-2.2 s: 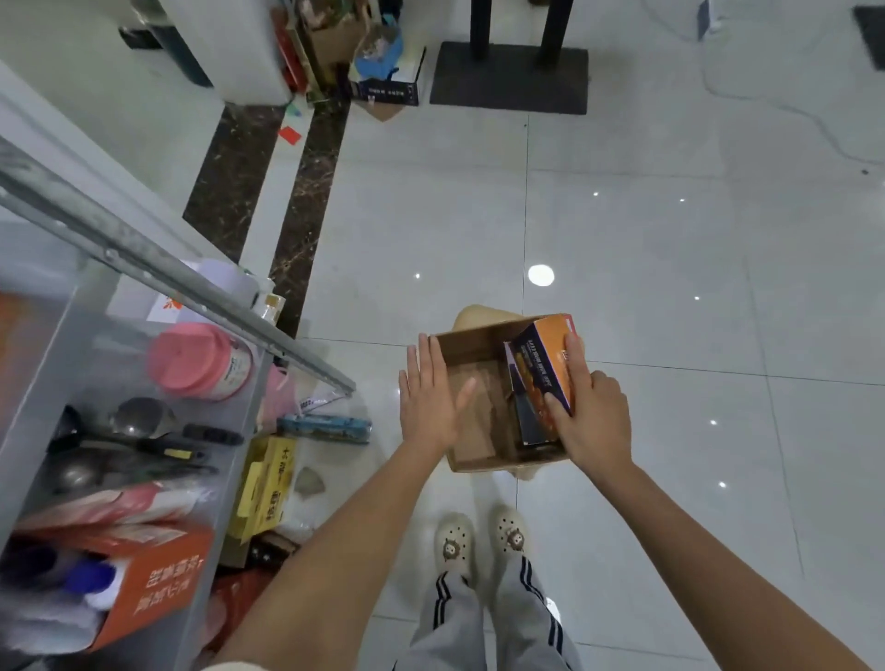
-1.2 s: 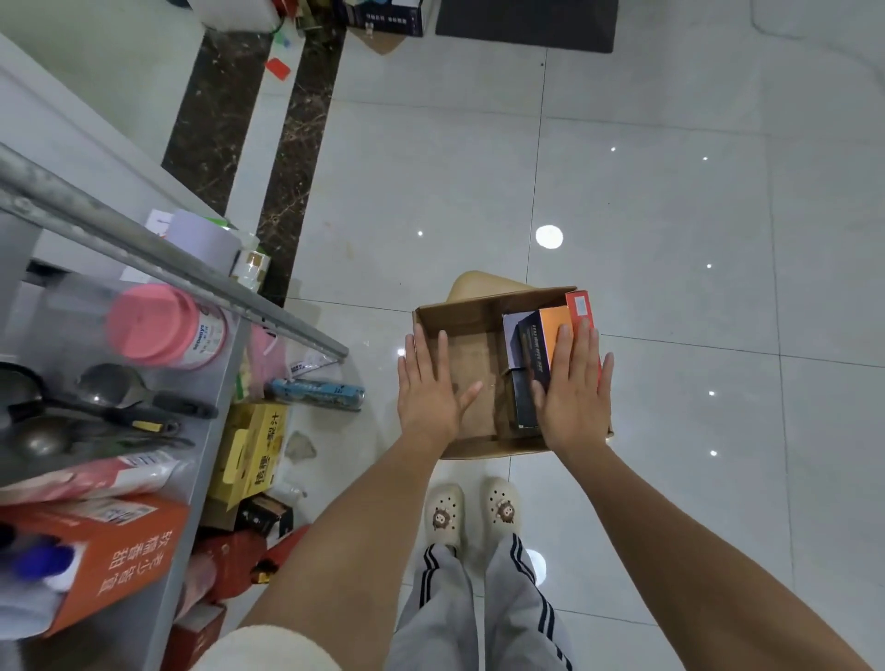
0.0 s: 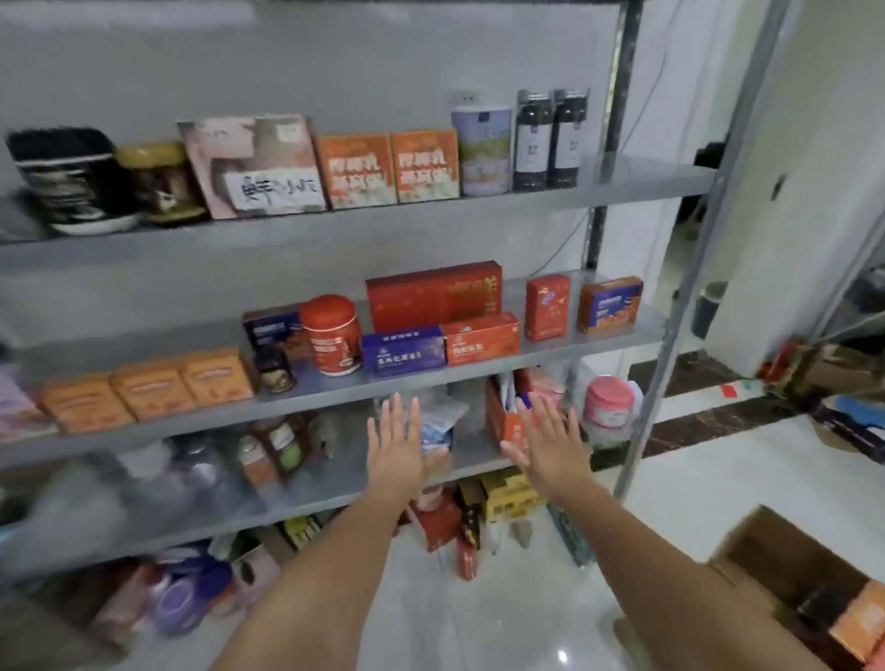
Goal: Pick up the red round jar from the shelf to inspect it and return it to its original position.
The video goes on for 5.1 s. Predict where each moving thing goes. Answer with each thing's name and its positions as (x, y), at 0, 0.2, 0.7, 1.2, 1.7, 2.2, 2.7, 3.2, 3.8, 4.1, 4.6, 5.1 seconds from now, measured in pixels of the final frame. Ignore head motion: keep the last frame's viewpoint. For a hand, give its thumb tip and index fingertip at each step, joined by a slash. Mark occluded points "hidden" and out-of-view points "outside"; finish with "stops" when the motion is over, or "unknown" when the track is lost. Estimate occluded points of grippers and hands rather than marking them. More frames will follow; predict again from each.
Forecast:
small black jar with gold label: (274, 369) (274, 369) (274, 369) (274, 369) (274, 369) (272, 367) (269, 365) (246, 364) (233, 355) (230, 362) (228, 346) (236, 365)
left hand: (447, 441)/(411, 396) (333, 444)/(291, 410) (169, 452)/(134, 412) (221, 377)/(193, 336) (245, 372)/(226, 337) (245, 386)/(228, 351) (224, 352)/(227, 341) (240, 343)/(272, 360) (233, 341)/(261, 349) (227, 344)/(258, 355) (231, 331)/(263, 341) (240, 349)/(274, 364)
right hand: (501, 430)/(520, 414) (378, 422)/(411, 409) (202, 413)/(253, 368) (254, 358)/(268, 321) (256, 374)/(265, 339) (261, 381)/(269, 344) (259, 353)/(265, 350) (217, 318)/(250, 341) (213, 374)/(216, 314) (212, 381)/(218, 311) (219, 367)/(211, 305) (218, 391)/(226, 330)

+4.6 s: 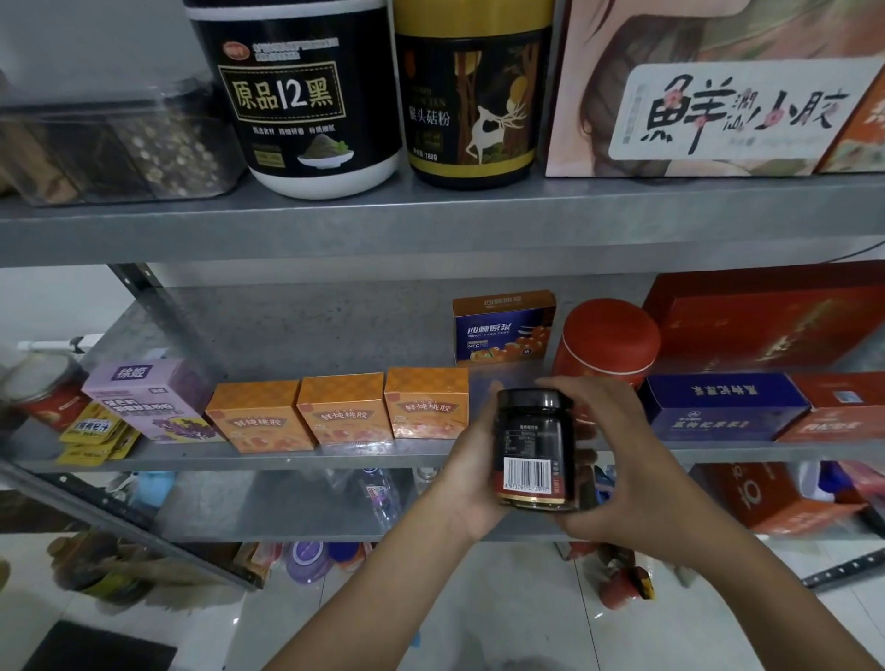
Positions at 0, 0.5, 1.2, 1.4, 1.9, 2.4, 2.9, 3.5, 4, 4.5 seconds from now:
small black jar with gold label: (534, 448) (527, 467) (528, 474) (538, 466) (547, 464) (551, 465) (542, 416) (497, 407) stops
left hand: (501, 383)/(555, 412) (506, 411)/(558, 445) (502, 404)/(574, 443) (502, 392)/(570, 432) (525, 400)/(556, 424) (566, 447)/(559, 410) (567, 432)/(552, 375) (443, 393)/(420, 357) (437, 396)/(417, 361) (436, 395)/(417, 360)
right hand: (544, 517)/(541, 386) (516, 536)/(523, 406) (533, 547)/(533, 407) (531, 530)/(530, 395) (532, 523)/(535, 399) (538, 504)/(549, 398) (517, 466)/(537, 395) (482, 443)/(512, 404) (500, 369)/(510, 317) (505, 352)/(498, 290)

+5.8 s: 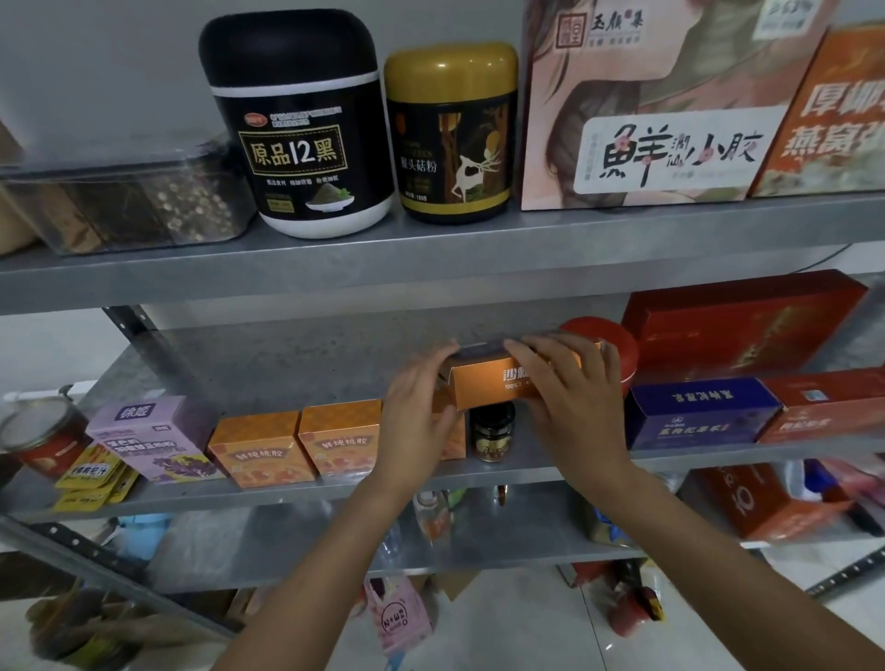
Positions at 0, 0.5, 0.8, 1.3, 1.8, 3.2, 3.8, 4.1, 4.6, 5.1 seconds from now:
blue and orange juice box: (509, 372) (562, 418) (561, 442) (569, 446) (589, 422) (585, 472) (621, 498) (740, 565) outside outside
left hand: (459, 398)/(454, 337) (495, 404)/(489, 386) (495, 406)/(490, 434) (504, 429)/(509, 433) (643, 474)/(592, 390) (525, 460)/(529, 444) (608, 549)/(651, 505) (718, 575)/(755, 569) outside outside
right hand: (525, 385)/(516, 336) (601, 433)/(592, 378) (598, 440)/(584, 426) (601, 434)/(590, 420) (635, 410)/(618, 376) (644, 491)/(604, 465) (682, 523)/(649, 501) (865, 603)/(785, 566) outside unknown

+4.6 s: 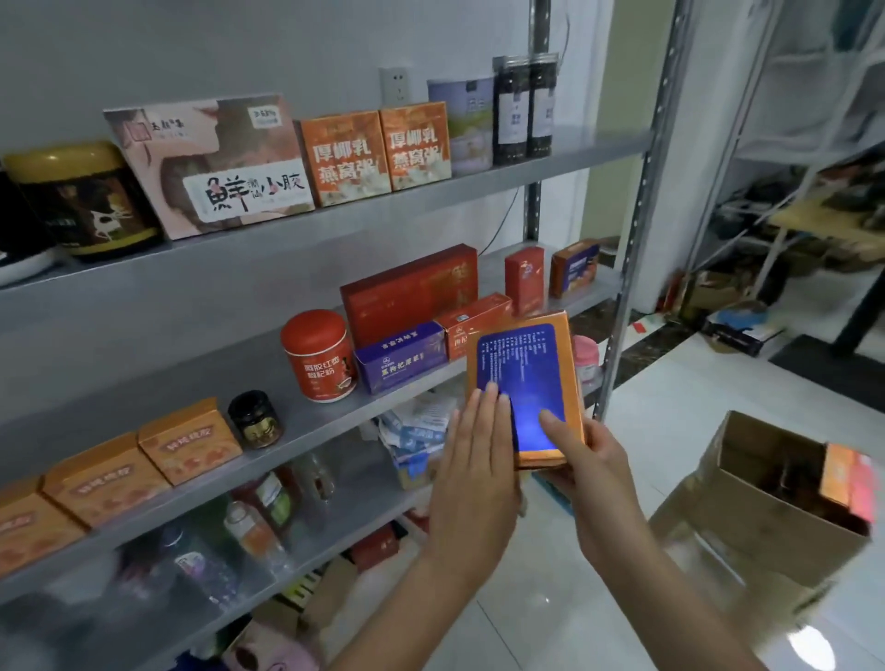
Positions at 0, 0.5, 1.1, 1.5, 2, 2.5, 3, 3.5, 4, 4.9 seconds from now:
blue and orange juice box: (524, 390) (579, 454) (563, 434) (591, 464) (749, 443) (806, 420) (775, 472) (772, 474) (772, 474) hidden
left hand: (515, 487)/(505, 399) (562, 511)/(545, 452) (534, 405)/(530, 410) (574, 421)/(580, 418) (741, 407)/(750, 404) (743, 397)/(727, 371) (740, 428)/(735, 411) (739, 434)/(733, 415) (738, 400)/(714, 384) (505, 420)/(433, 403)
right hand: (535, 418)/(542, 410) (643, 458)/(644, 377) (576, 413)/(572, 419) (623, 455)/(635, 443) (741, 425)/(764, 403) (800, 412)/(858, 403) (752, 490)/(794, 473) (745, 493)/(779, 458) (767, 434)/(776, 446) (522, 402)/(523, 398)

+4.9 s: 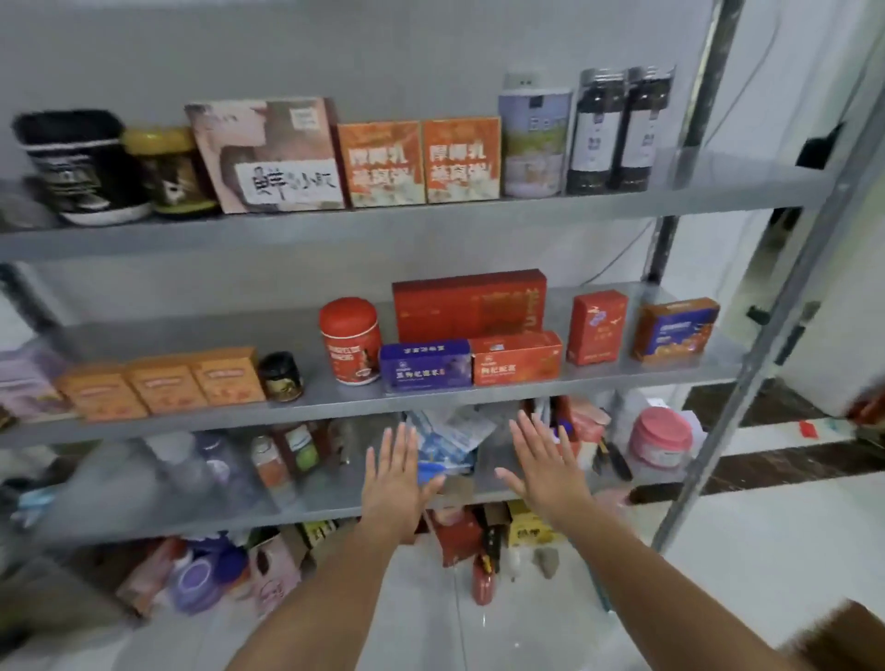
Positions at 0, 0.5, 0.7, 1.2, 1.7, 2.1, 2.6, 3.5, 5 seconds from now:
red round jar: (351, 340) (351, 340) (351, 340) (345, 340) (339, 345) (334, 353) (322, 366) (314, 368) (327, 388)
left hand: (443, 471)/(406, 423) (234, 407)/(218, 376) (245, 375)/(211, 338) (253, 377)/(232, 341) (260, 379)/(235, 344) (265, 358)/(249, 327) (283, 354)/(324, 364) (265, 346)/(298, 361) (272, 365)/(306, 383)
right hand: (497, 461)/(517, 456) (305, 396)/(346, 369) (289, 369)/(327, 324) (313, 331)/(358, 294) (311, 342)/(341, 303) (306, 347)/(327, 305) (291, 314)/(317, 291) (288, 318)/(326, 307) (321, 323)/(340, 324)

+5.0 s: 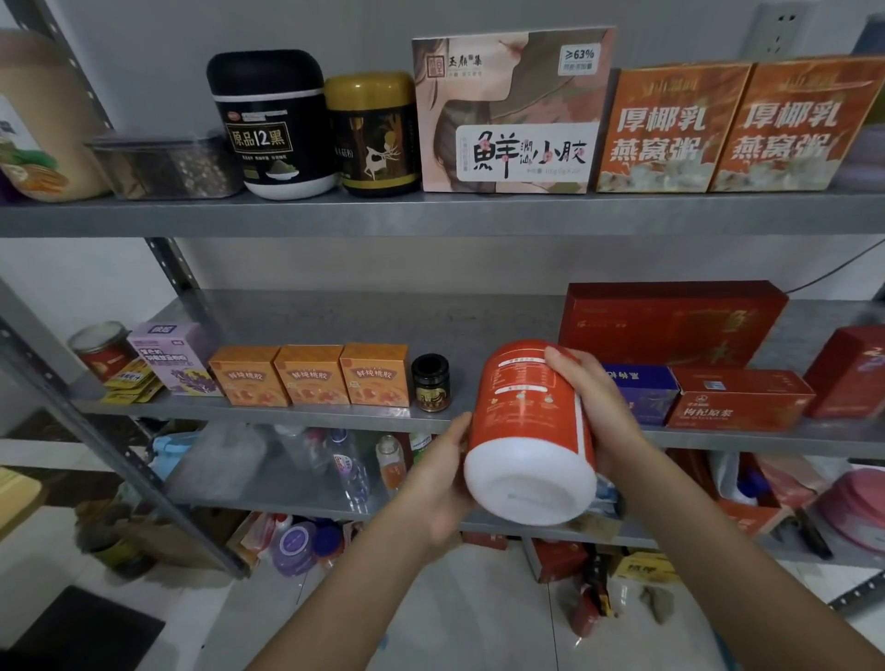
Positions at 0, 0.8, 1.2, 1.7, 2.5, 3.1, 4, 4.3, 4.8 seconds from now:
red round jar: (530, 432) (526, 434) (523, 431) (532, 440) (555, 431) (559, 433) (549, 409) (543, 402) (519, 370)
left hand: (474, 400)/(505, 423) (480, 390)/(510, 410) (478, 384)/(520, 412) (484, 391)/(516, 421) (552, 406)/(529, 385) (558, 428)/(533, 397) (555, 422)/(509, 296) (543, 412)/(551, 315) (534, 390)/(525, 308)
right hand: (542, 352)/(550, 348) (543, 355)/(541, 355) (557, 340)/(539, 360) (555, 354)/(544, 368) (591, 352)/(579, 349) (590, 373)/(573, 363) (555, 460)/(565, 378) (541, 441)/(564, 368) (582, 436)/(603, 362)

